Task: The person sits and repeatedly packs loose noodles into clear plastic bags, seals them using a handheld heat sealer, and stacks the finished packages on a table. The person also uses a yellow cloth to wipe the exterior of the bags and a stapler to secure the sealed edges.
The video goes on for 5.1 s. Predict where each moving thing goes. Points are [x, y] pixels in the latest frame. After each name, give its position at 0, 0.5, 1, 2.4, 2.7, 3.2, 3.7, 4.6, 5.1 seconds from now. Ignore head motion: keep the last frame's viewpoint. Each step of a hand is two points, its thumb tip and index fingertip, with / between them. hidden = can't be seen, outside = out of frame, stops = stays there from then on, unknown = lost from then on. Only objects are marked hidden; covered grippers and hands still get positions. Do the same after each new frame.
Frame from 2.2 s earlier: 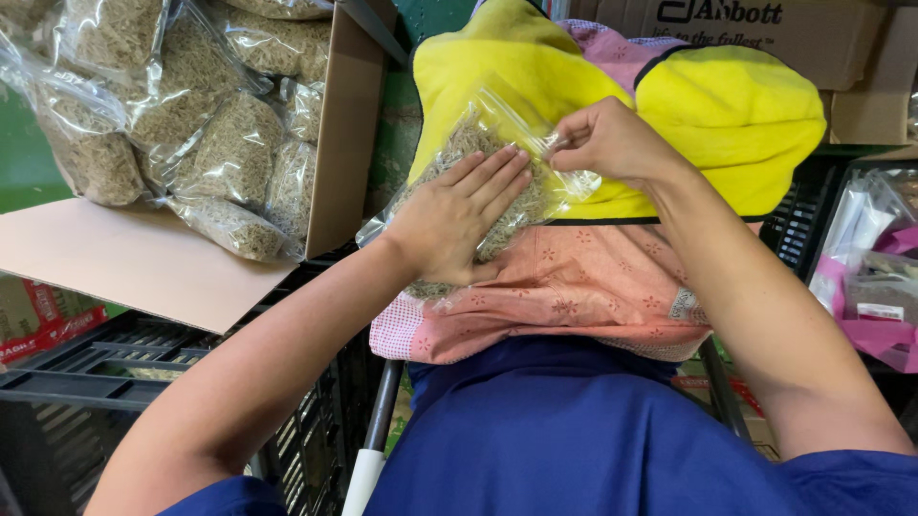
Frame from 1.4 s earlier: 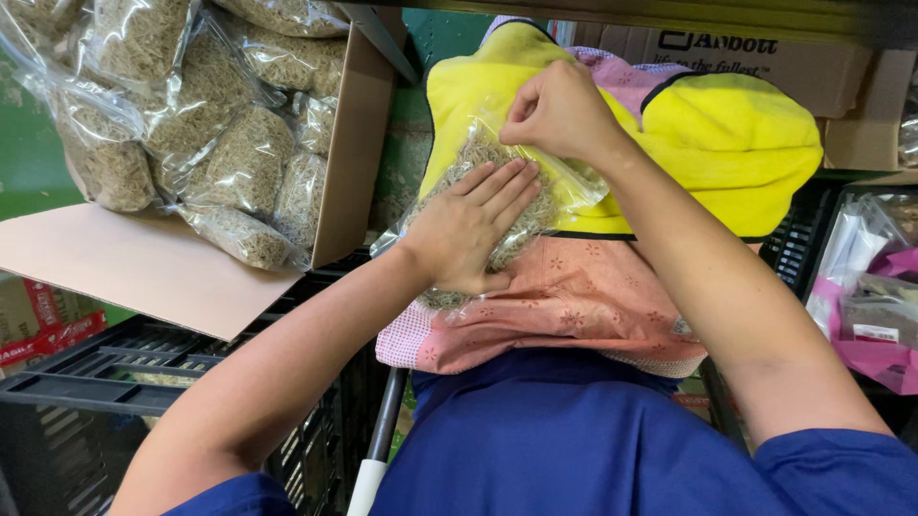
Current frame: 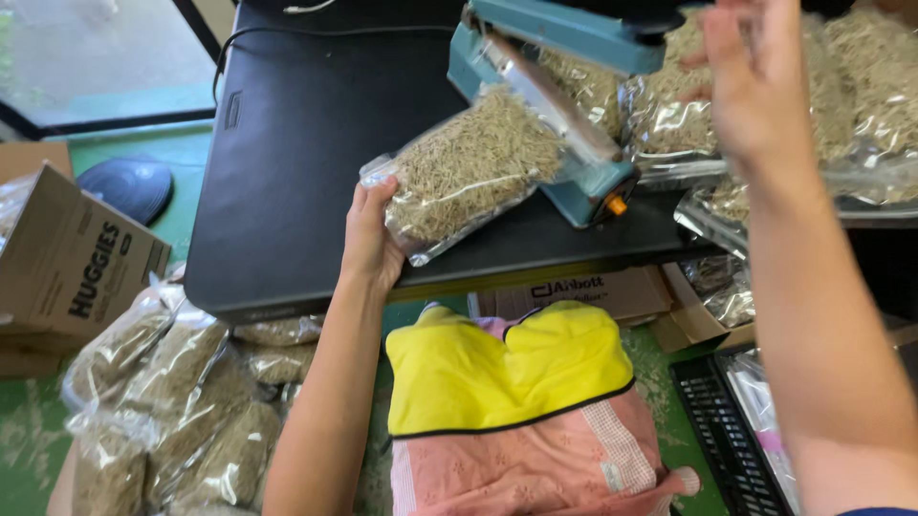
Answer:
clear zip bag of noodles: [466, 169] [485, 146] [477, 150] [471, 145] [475, 147] [451, 161] [396, 180] [459, 183] [455, 180]
teal heat sealer: [545, 115] [545, 86] [534, 92] [543, 79] [556, 76] [558, 99] [531, 93] [540, 132] [540, 132]
metal plier-style stapler: hidden hidden hidden hidden hidden hidden hidden [687, 224] [573, 277]
left hand: [388, 183]/[390, 166] [405, 151]/[409, 145] [403, 151]/[407, 147] [490, 182]/[504, 163] [528, 151]/[519, 142] [493, 165]/[496, 164] [419, 251]/[375, 216] [441, 279]/[383, 248] [596, 307]/[574, 264]
right hand: [706, 26]/[707, 4] [594, 57]/[589, 36] [592, 76]/[585, 56] [619, 98]/[605, 110] [623, 99]/[607, 109] [637, 37]/[650, 14] [553, 165]/[614, 94] [681, 229]/[687, 228] [595, 361]/[592, 351]

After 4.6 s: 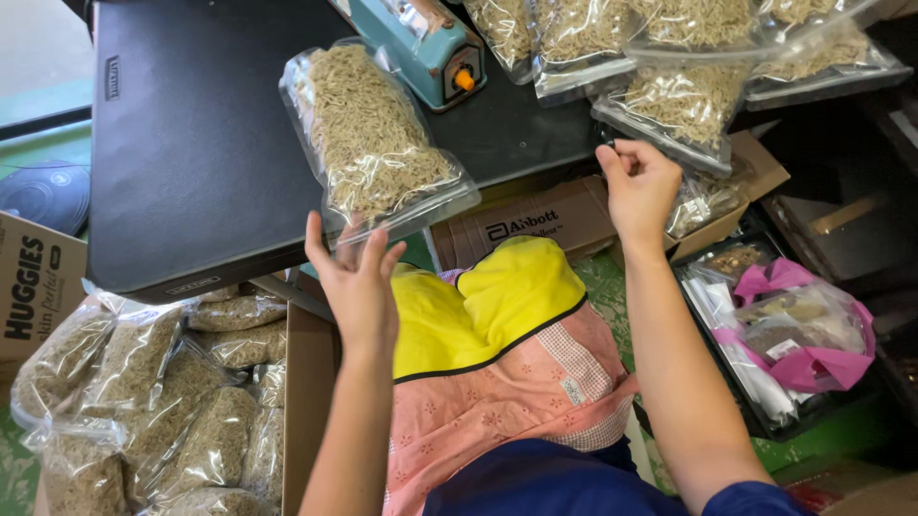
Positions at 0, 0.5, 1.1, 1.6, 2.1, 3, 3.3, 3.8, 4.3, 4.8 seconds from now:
clear zip bag of noodles: [369, 136] [363, 132] [363, 132] [362, 145] [358, 156] [215, 187] stops
metal plier-style stapler: [608, 140] [506, 211] [482, 261] [440, 251] [435, 244] [692, 97] [625, 227] [478, 230] [458, 256] [451, 240]
clear zip bag of noodles: [696, 24] [696, 24] [696, 24] [696, 24] [696, 24] [670, 21] [597, 122] [394, 161] [386, 137] [385, 150]
left hand: [377, 238]/[315, 220] [528, 234]/[505, 199] [376, 232]/[392, 223] [402, 229]/[407, 221] [404, 230]/[409, 222] [374, 227]/[394, 222] [370, 193]/[413, 192] [303, 236]/[317, 216] [410, 235]/[411, 222] [412, 233]/[420, 227]
right hand: [603, 146]/[609, 145] [541, 288]/[538, 280] [477, 283]/[463, 266] [433, 275]/[435, 276] [423, 269]/[436, 274] [677, 94]/[677, 45] [606, 255]/[573, 234] [479, 245]/[446, 242] [441, 282]/[453, 279] [431, 264]/[445, 263]

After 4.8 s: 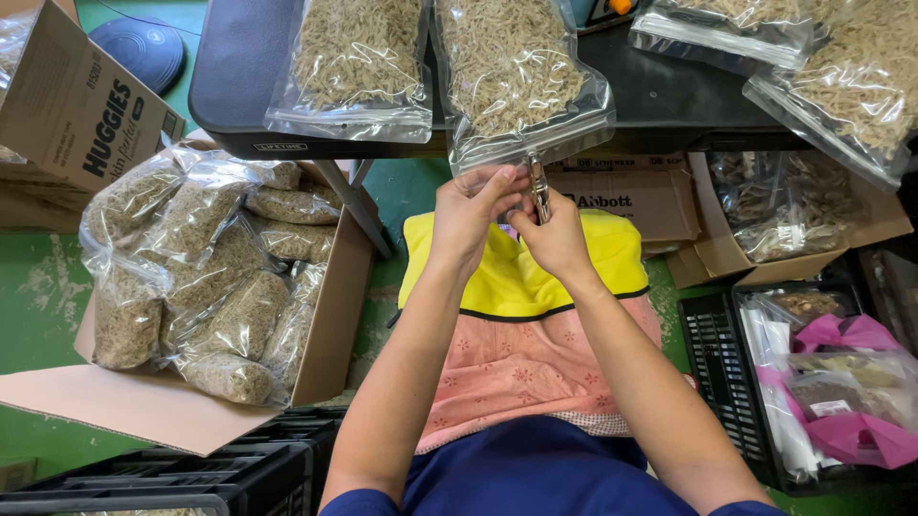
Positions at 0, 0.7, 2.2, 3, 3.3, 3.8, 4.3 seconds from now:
metal plier-style stapler: [539, 193] [669, 139] [554, 235] [554, 230] [554, 226] [801, 168] [758, 210]
clear zip bag of noodles: [519, 72] [487, 42] [403, 26] stops
clear zip bag of noodles: [721, 24] [721, 24] [550, 86] [545, 88] [540, 85] [479, 44] [485, 46]
clear zip bag of noodles: [852, 86] [852, 86] [852, 86] [852, 86] [852, 86] [875, 77] [733, 100]
left hand: [508, 172]/[515, 170] [437, 129]/[442, 115] [531, 190]/[535, 187] [529, 192]/[533, 191] [515, 181]/[525, 171] [428, 116]/[436, 99] [616, 201]/[628, 198]
right hand: [511, 212]/[526, 215] [635, 170]/[639, 135] [527, 256]/[538, 250] [522, 244]/[541, 248] [521, 247]/[540, 250] [762, 169]/[842, 136] [724, 232]/[697, 197]

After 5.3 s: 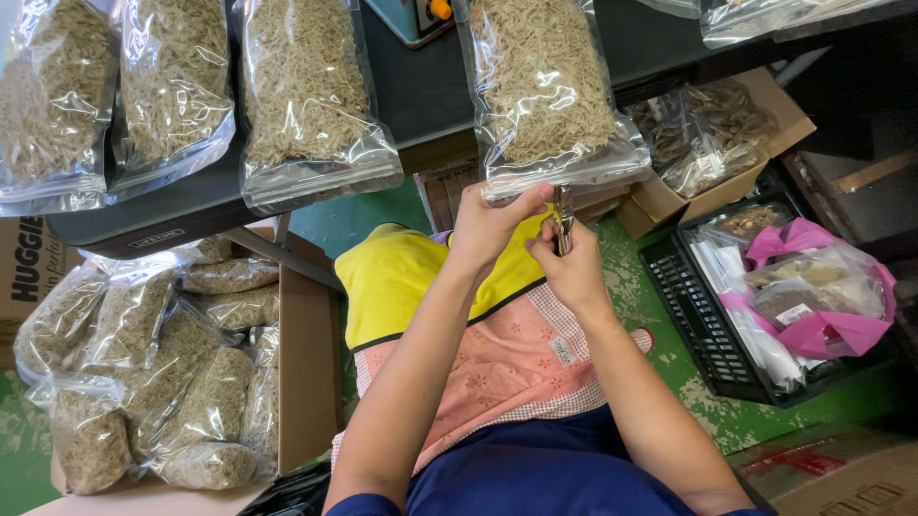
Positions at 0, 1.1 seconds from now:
metal plier-style stapler: [562, 222] [552, 75]
clear zip bag of noodles: [542, 86] [205, 150]
left hand: [545, 192]/[544, 189] [222, 208]/[225, 203]
right hand: [530, 240]/[545, 241] [445, 165]/[429, 94]

